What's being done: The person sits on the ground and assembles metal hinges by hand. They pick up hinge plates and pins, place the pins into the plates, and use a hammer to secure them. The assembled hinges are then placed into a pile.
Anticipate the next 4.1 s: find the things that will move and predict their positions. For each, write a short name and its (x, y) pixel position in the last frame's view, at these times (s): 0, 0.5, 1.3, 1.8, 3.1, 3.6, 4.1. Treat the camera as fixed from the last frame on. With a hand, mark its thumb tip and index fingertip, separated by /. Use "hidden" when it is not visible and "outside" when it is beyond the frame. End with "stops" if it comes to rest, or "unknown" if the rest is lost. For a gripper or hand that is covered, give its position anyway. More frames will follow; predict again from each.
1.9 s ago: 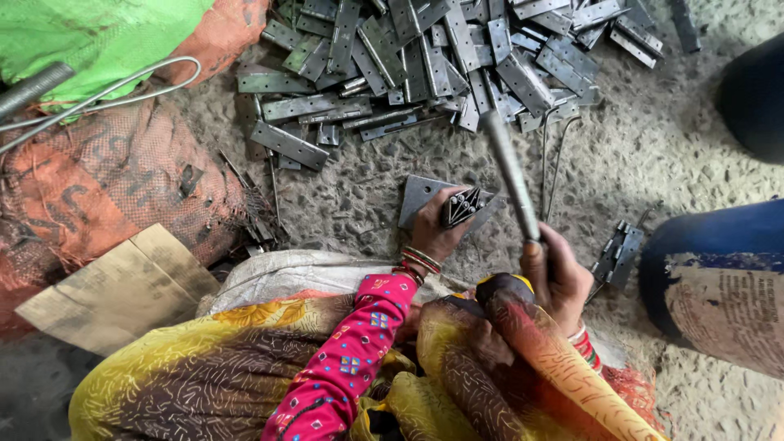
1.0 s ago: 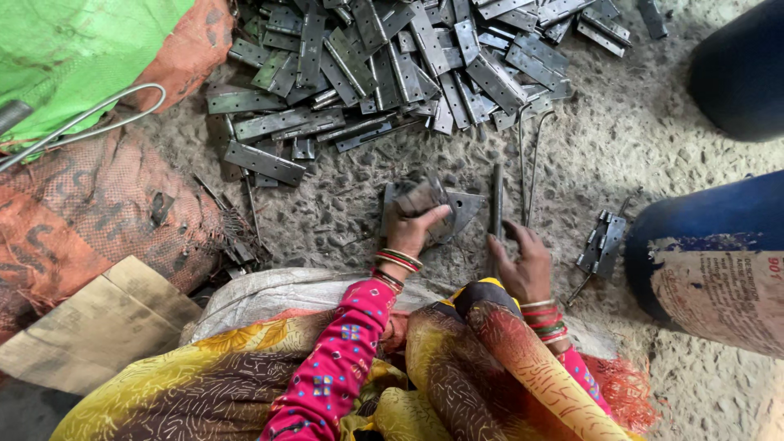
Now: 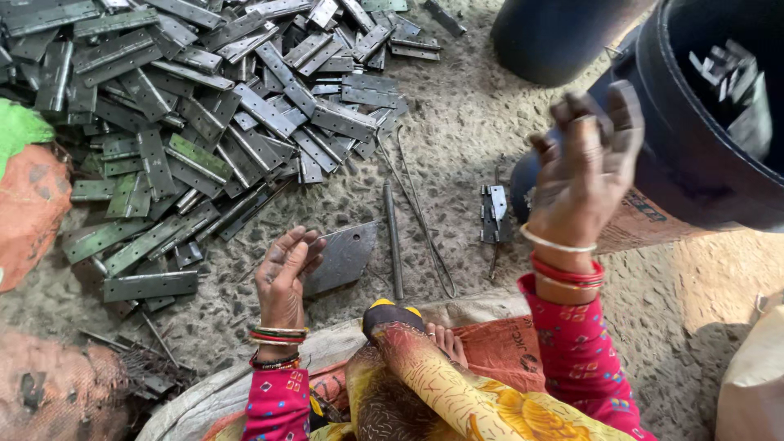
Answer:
bent wire hook: (416, 211) (387, 182) (366, 210) (107, 200) (217, 114) (223, 88) (299, 202)
left hand: (299, 246)/(302, 231) (251, 259)/(251, 251) (244, 268)/(245, 259) (187, 292)/(174, 290) (195, 281)/(187, 271) (197, 280)/(192, 270) (192, 287)/(186, 278)
right hand: (591, 127)/(620, 89) (387, 233)/(399, 218) (385, 255)/(375, 250) (240, 232)/(188, 205) (291, 188)/(273, 153) (296, 161)/(267, 115) (374, 278)/(347, 233)

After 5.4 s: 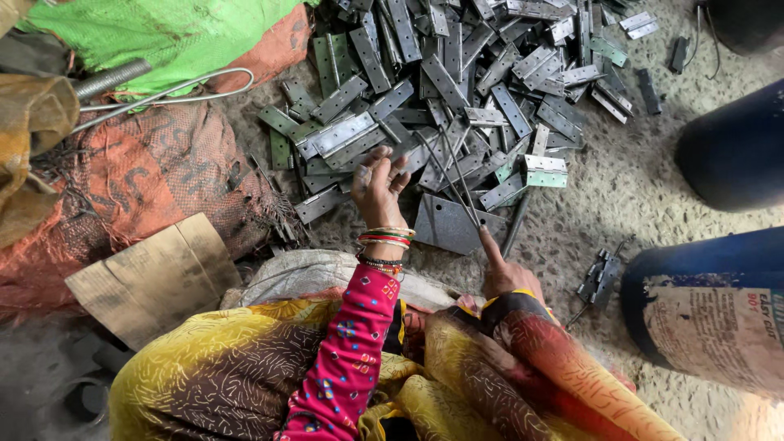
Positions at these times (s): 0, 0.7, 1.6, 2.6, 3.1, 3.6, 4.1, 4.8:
bent wire hook: (452, 179) (599, 199) (610, 220) stops
left hand: (383, 161)/(381, 151) (408, 171)/(412, 165) (545, 263)/(560, 225) (551, 266)/(553, 232) (551, 266)/(550, 235) (554, 269)/(546, 237) (556, 271)/(552, 232) (550, 259)/(538, 232)
right hand: (491, 274)/(483, 230) (565, 249)/(580, 233) (631, 210)/(523, 161) (606, 232)/(554, 162) (599, 239)/(562, 163) (612, 232)/(557, 160) (618, 222)/(543, 156) (597, 217)/(541, 151)

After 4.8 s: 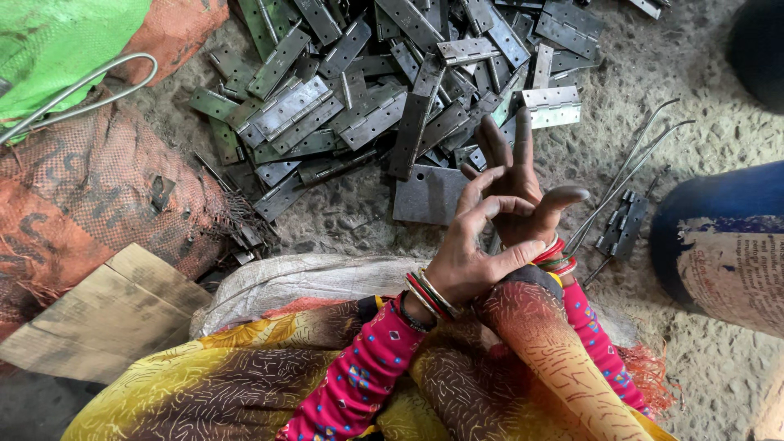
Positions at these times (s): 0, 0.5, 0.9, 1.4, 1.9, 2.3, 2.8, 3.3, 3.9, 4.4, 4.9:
dark steel hinge: (416, 118) (416, 118) (416, 118) (416, 118) (416, 118) (416, 118) (416, 118) (416, 118) (415, 156) (404, 184) (443, 174)
left hand: (542, 250)/(525, 216) (538, 247)/(523, 213) (521, 235)/(509, 204) (479, 196)/(466, 161) (510, 205)/(480, 178) (473, 186)/(462, 164) (515, 208)/(500, 177) (413, 160)/(410, 143) (371, 149)/(369, 136) (371, 149)/(369, 135) (391, 147)/(392, 144)
right hand: (595, 201)/(522, 107) (594, 195)/(519, 107) (635, 176)/(513, 110) (627, 184)/(495, 122) (600, 196)/(467, 147) (596, 177)/(467, 136) (604, 182)/(466, 132) (456, 142)/(455, 125) (436, 151)/(444, 129) (413, 207)/(427, 175) (461, 177)/(458, 173)

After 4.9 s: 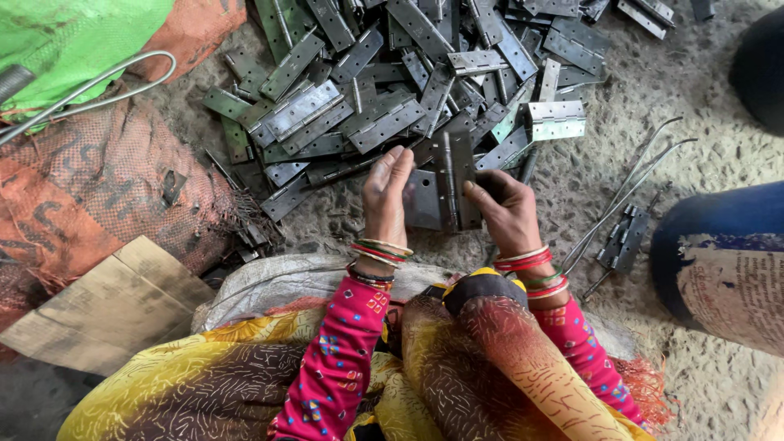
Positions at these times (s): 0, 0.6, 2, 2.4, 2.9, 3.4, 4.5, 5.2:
stack of steel hinges: hidden (411, 205) (399, 211) (362, 215) (354, 259) (393, 247) (377, 245) (373, 241)
dark steel hinge: hidden hidden (529, 141) (465, 203) (461, 199) hidden hidden hidden
greenish steel hinge: hidden hidden (484, 172) (484, 172) (484, 172) (484, 172) (463, 163) (442, 190)
left hand: (402, 153)/(402, 150) (418, 176)/(428, 168) (403, 183)/(407, 180) (360, 188)/(364, 187) (356, 233)/(355, 228) (393, 229)/(400, 218) (378, 220)/(381, 217) (376, 221)/(375, 215)
right hand: (470, 186)/(467, 181) (523, 124)/(552, 120) (535, 167)/(546, 160) (472, 237)/(467, 210) (481, 218)/(479, 205) (495, 174)/(498, 157) (478, 175)/(477, 151) (464, 198)/(456, 179)

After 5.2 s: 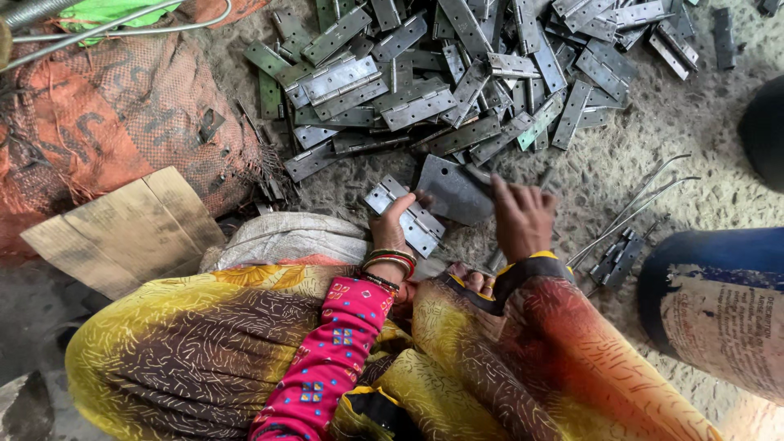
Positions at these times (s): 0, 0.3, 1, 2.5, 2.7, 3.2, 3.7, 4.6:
steel hammering rod: (496, 257) (496, 257) (496, 257) (549, 215) (717, 164) (518, 175) (548, 201) (576, 200)
stack of steel hinges: (404, 216) (405, 213) (418, 216) (478, 190) (477, 187) (472, 187) (458, 184) outside
greenish steel hinge: (478, 181) (460, 197) hidden hidden hidden hidden hidden hidden
left hand: (411, 196)/(411, 191) (412, 198)/(411, 192) (426, 197)/(430, 195) (490, 196)/(482, 167) (490, 194)/(480, 164) (489, 194)/(478, 167) (476, 172)/(474, 162) (490, 157)/(500, 147)
right hand: (497, 193)/(494, 173) (479, 219)/(477, 201) (497, 142)/(498, 148) (547, 236)/(532, 237) (663, 237)/(637, 231) (526, 224)/(534, 210) (534, 231)/(545, 215) outside

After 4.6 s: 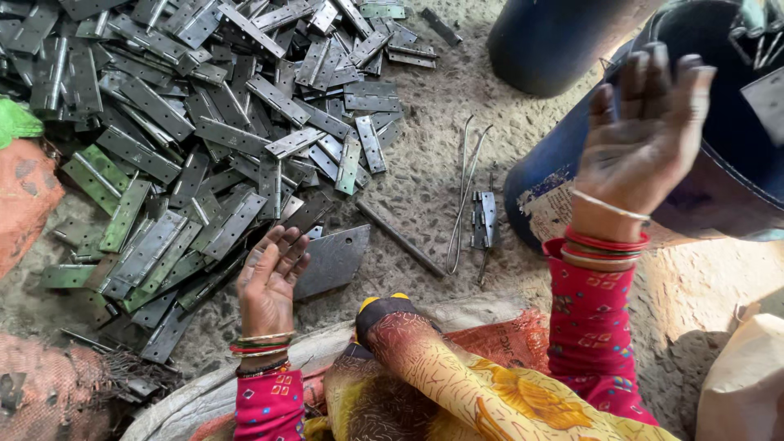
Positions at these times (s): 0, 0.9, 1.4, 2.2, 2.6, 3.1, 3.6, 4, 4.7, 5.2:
stack of steel hinges: hidden (219, 247) (201, 240) (201, 287) (205, 289) (216, 286) (229, 287) (243, 283) (234, 289) (257, 284)
dark steel hinge: hidden hidden hidden (286, 230) (308, 261) (309, 260) (321, 233) hidden hidden hidden
dark steel hinge: hidden hidden hidden (222, 209) (222, 209) (222, 209) (222, 209) (241, 202) (268, 214) (306, 259)
left hand: (269, 248)/(278, 230) (179, 288)/(172, 282) (177, 276)/(199, 253) (206, 277)/(188, 252) (208, 279)/(195, 262) (219, 273)/(210, 260) (237, 268)/(233, 259) (248, 269)/(252, 259) (237, 272)/(244, 264) (266, 268)/(266, 270)
right hand: (696, 83)/(668, 58) (226, 244)/(204, 225) (216, 213)/(212, 209) (309, 224)/(310, 221) (331, 277)/(320, 259) (328, 276)/(322, 248) (327, 245)/(332, 228) (258, 213)/(274, 199) (322, 227)/(305, 226) (333, 275)/(328, 272)

